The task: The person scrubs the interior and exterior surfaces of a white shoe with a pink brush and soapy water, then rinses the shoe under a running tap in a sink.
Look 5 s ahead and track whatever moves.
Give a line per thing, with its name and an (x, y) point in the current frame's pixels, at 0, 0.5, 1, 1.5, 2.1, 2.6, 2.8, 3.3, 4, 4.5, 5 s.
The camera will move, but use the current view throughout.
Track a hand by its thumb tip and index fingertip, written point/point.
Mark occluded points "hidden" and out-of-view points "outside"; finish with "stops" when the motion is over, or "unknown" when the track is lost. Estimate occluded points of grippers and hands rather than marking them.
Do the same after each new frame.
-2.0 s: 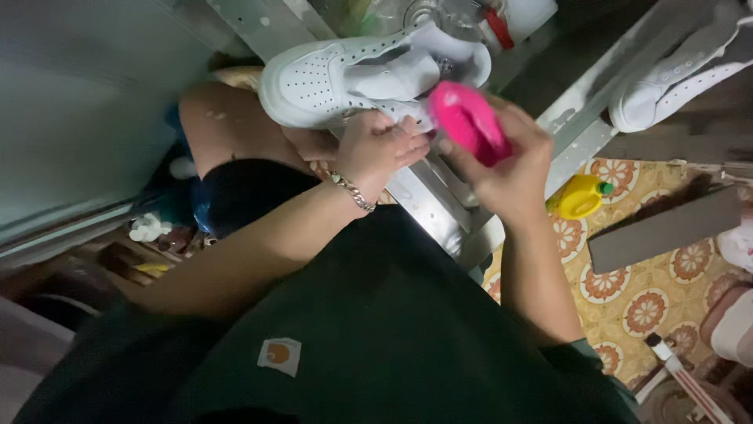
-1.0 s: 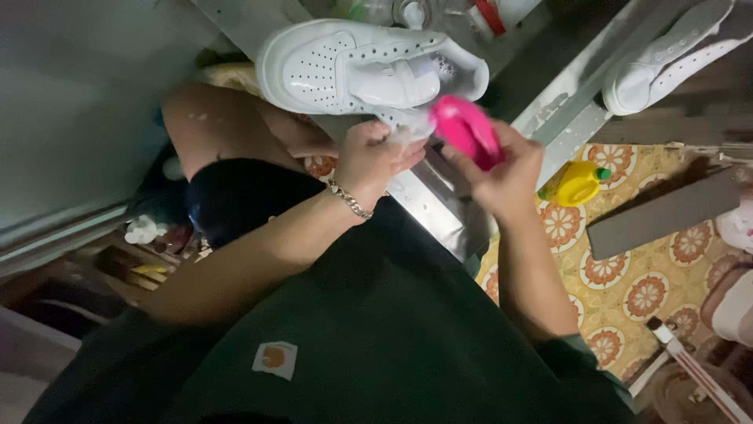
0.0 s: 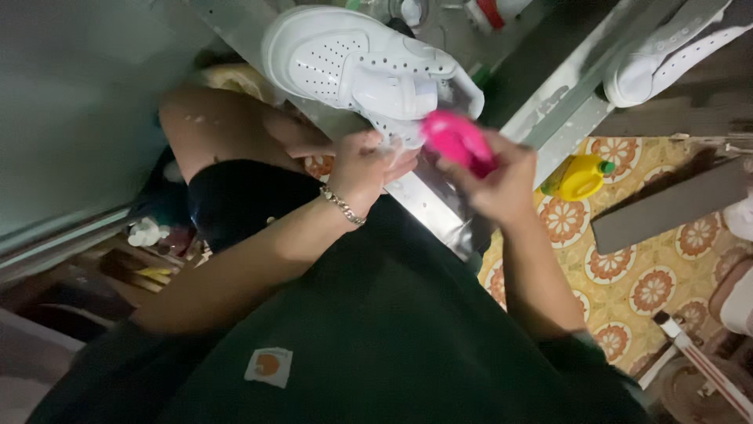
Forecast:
white sneaker: (373, 71) (375, 80) (380, 80) (382, 84) (389, 82) (393, 84) (392, 83) (389, 86) (395, 84) (412, 60) (406, 90)
pink scrub brush: (458, 143) (450, 149) (453, 151) (456, 149) (446, 150) (456, 150) (467, 151) (463, 153) (425, 179) (565, 97) (485, 77)
left hand: (404, 143)/(398, 131) (399, 150)/(386, 141) (392, 153)/(388, 144) (401, 157)/(396, 143) (399, 155)/(394, 146) (405, 160)/(407, 157) (395, 158)/(403, 151) (391, 164)/(400, 153) (387, 166)/(393, 150) (397, 113)/(391, 137) (378, 85)/(367, 111)
right hand: (434, 159)/(454, 140) (427, 166)/(447, 146) (415, 164)/(437, 150) (427, 156)/(443, 151) (411, 155)/(430, 147) (424, 151)/(443, 142) (437, 160)/(463, 144) (425, 159)/(456, 142) (400, 190)/(422, 169) (516, 129)/(569, 80) (450, 116)/(473, 88)

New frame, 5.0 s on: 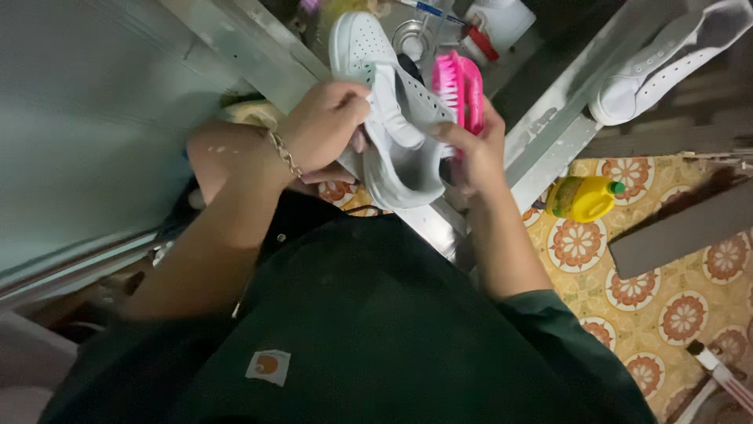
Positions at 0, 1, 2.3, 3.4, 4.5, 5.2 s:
white sneaker: (388, 112) (376, 4) (389, 36) (393, 32) (399, 42) (420, 62)
pink scrub brush: (459, 99) (474, 105) (417, 105) (428, 77) (455, 81) (421, 133)
left hand: (363, 108)/(353, 130) (362, 39)/outside (362, 48)/(364, 55) (372, 22)/(379, 29) (377, 37)/(379, 43) (390, 69)/(396, 59)
right hand: (431, 134)/(449, 109) (453, 118)/(477, 105) (405, 119)/(411, 91) (417, 90)/(435, 59) (431, 92)/(460, 92) (399, 138)/(410, 119)

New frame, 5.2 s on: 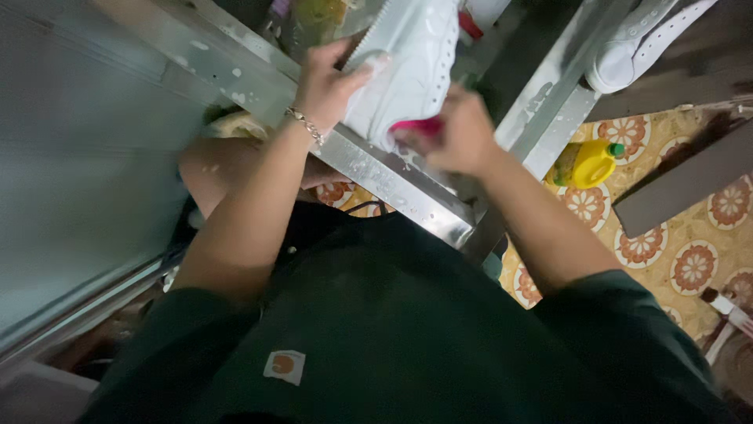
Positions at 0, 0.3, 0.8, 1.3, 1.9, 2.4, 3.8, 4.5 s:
white sneaker: (407, 53) (416, 59) (415, 69) (418, 74) (417, 76) (415, 75) (305, 0) (340, 16)
pink scrub brush: (418, 127) (422, 135) (416, 141) (459, 115) (464, 116) (426, 150) (420, 111) (414, 129)
left hand: (377, 65)/(382, 54) (388, 66)/(389, 56) (391, 69)/(395, 57) (391, 75)/(391, 76) (394, 73)/(398, 65) (387, 74)/(391, 54) (281, 37)/(305, 14) (277, 41)/(314, 21)
right hand: (396, 136)/(404, 114) (401, 137)/(403, 117) (394, 141)/(402, 124) (445, 110)/(448, 117) (445, 112)/(449, 110) (406, 164)/(412, 142) (413, 121)/(430, 124) (418, 141)/(423, 116)

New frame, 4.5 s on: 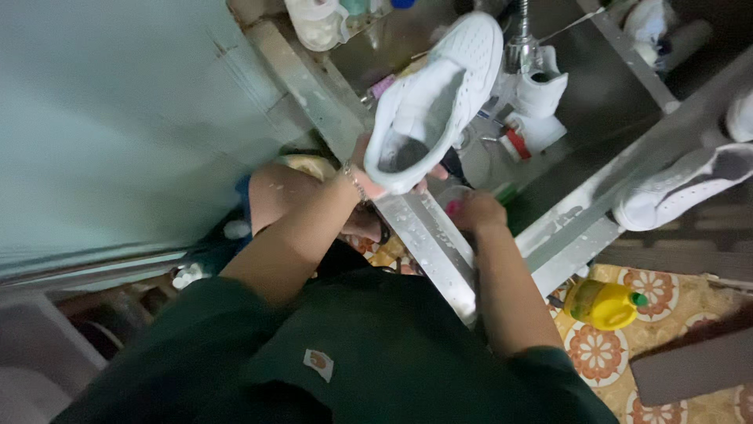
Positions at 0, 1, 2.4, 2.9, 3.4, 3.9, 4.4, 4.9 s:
white sneaker: (433, 100) (448, 181) (442, 182) (441, 186) (446, 188) (444, 184) (432, 210) (435, 214)
pink scrub brush: (454, 207) (503, 161) (479, 251) (472, 255) (488, 243) (520, 233) (503, 218) (523, 220)
left hand: (384, 102)/(413, 98) (433, 202)/(417, 213) (447, 227)/(446, 240) (447, 237)/(450, 250) (445, 240)/(447, 246) (441, 235)/(440, 239) (470, 257)/(468, 271) (432, 191)/(462, 190)
right hand: (454, 218)/(465, 200) (486, 199)/(500, 166) (459, 266)/(476, 251) (454, 267)/(470, 255) (459, 248)/(480, 246) (494, 238)/(515, 232) (514, 214)/(495, 197) (544, 234)/(509, 200)

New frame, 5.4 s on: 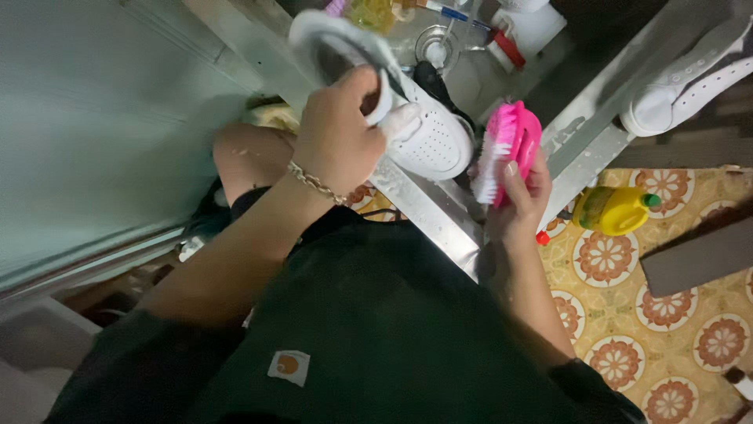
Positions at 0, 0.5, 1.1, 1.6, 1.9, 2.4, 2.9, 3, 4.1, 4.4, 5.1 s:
white sneaker: (388, 100) (403, 94) (414, 89) (405, 90) (404, 90) (409, 91) (409, 88) (407, 88) (406, 93) (393, 118) (396, 131)
pink scrub brush: (508, 153) (462, 132) (446, 144) (461, 134) (458, 130) (442, 158) (426, 157) (446, 158) (441, 149) (478, 138) (479, 118)
left hand: (414, 110)/(386, 105) (423, 139)/(426, 139) (417, 130)/(431, 113) (404, 149)/(420, 127) (407, 145)/(414, 127) (401, 150)/(413, 130) (385, 154)/(397, 146) (399, 157)/(416, 146) (386, 158)/(404, 140) (364, 125)/(375, 96) (402, 139)/(394, 99)
right hand: (506, 165)/(504, 146) (440, 150)/(465, 124) (427, 162)/(448, 159) (436, 152)/(458, 135) (437, 147)/(456, 134) (419, 177)/(442, 159) (409, 180)/(429, 165) (419, 172)/(439, 159) (424, 169)/(448, 162) (454, 145)/(471, 133) (436, 137)/(445, 135)

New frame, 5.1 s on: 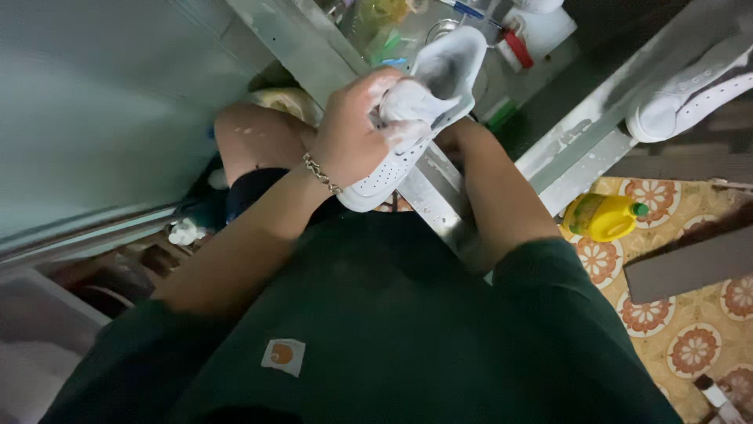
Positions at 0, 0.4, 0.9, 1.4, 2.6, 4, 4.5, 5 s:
white sneaker: (414, 118) (419, 113) (436, 97) (439, 111) (420, 147) (424, 150) (426, 140) (428, 135)
pink scrub brush: (491, 114) (491, 105) (471, 155) (542, 107) (530, 15) (515, 65) hidden hidden
left hand: (420, 126)/(415, 86) (421, 129)/(408, 141) (455, 125)/(423, 155) (436, 137)/(418, 155) (456, 52)/(466, 51) (468, 47)/(467, 61) (456, 37)/(475, 32) (468, 30)/(474, 42)
right hand: (444, 131)/(452, 130) (470, 118)/(484, 103) (439, 172)/(466, 155) (529, 103)/(542, 106) outside (527, 51)/(546, 33) (469, 112)/(465, 97) (481, 112)/(475, 93)

